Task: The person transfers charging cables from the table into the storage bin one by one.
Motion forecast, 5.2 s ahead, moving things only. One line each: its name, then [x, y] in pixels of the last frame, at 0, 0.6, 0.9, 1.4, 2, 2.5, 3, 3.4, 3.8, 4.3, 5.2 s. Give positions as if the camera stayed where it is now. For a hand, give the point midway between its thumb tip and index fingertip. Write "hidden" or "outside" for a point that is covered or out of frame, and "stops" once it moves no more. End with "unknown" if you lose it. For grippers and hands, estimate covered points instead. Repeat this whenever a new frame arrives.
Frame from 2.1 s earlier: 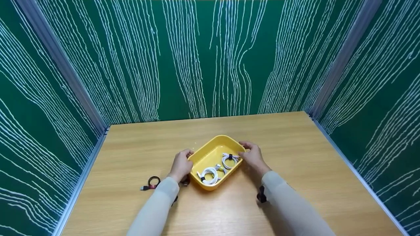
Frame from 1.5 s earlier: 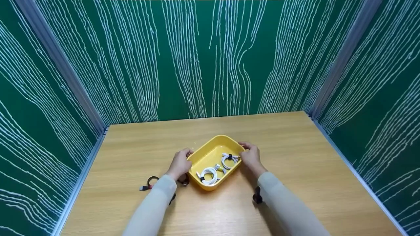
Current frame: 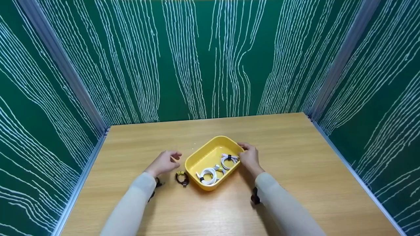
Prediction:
black coiled cable with yellow tie: [182, 178] [182, 178] [182, 178] [182, 178] [175, 175] [170, 168] [174, 160] [181, 157] [190, 158] [200, 157] [212, 155]
left hand: [190, 158] [190, 168] [191, 172] [189, 173] [181, 170] [177, 162] [180, 154] [188, 151] [197, 151] [207, 150] [217, 150]

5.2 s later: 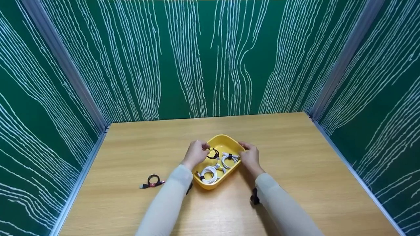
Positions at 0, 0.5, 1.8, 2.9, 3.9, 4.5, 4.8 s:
left hand: [218, 149] [220, 151] [220, 152] [217, 153] [197, 154] [181, 160] [175, 165]

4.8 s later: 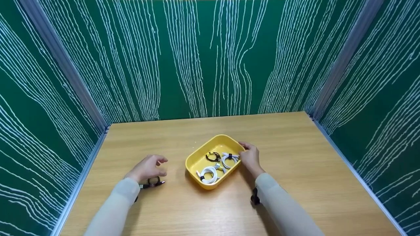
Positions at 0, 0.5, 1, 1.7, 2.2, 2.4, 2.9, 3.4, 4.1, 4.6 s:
black coiled cable with red tie: [154, 182] [154, 182] [154, 181] [154, 181] [154, 180] [155, 180] [157, 177] [162, 169] [174, 155] [188, 152]
left hand: [175, 165] [167, 176] [164, 182] [164, 181] [164, 181] [165, 180] [167, 173] [173, 163] [184, 148] [197, 145]

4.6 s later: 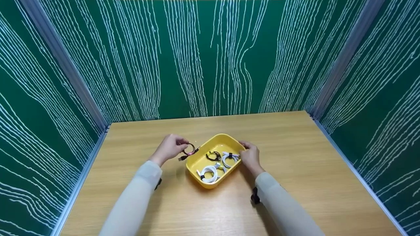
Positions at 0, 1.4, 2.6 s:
black coiled cable with red tie: [189, 151] [204, 162] [203, 163]
left hand: [197, 144] [212, 156] [211, 155]

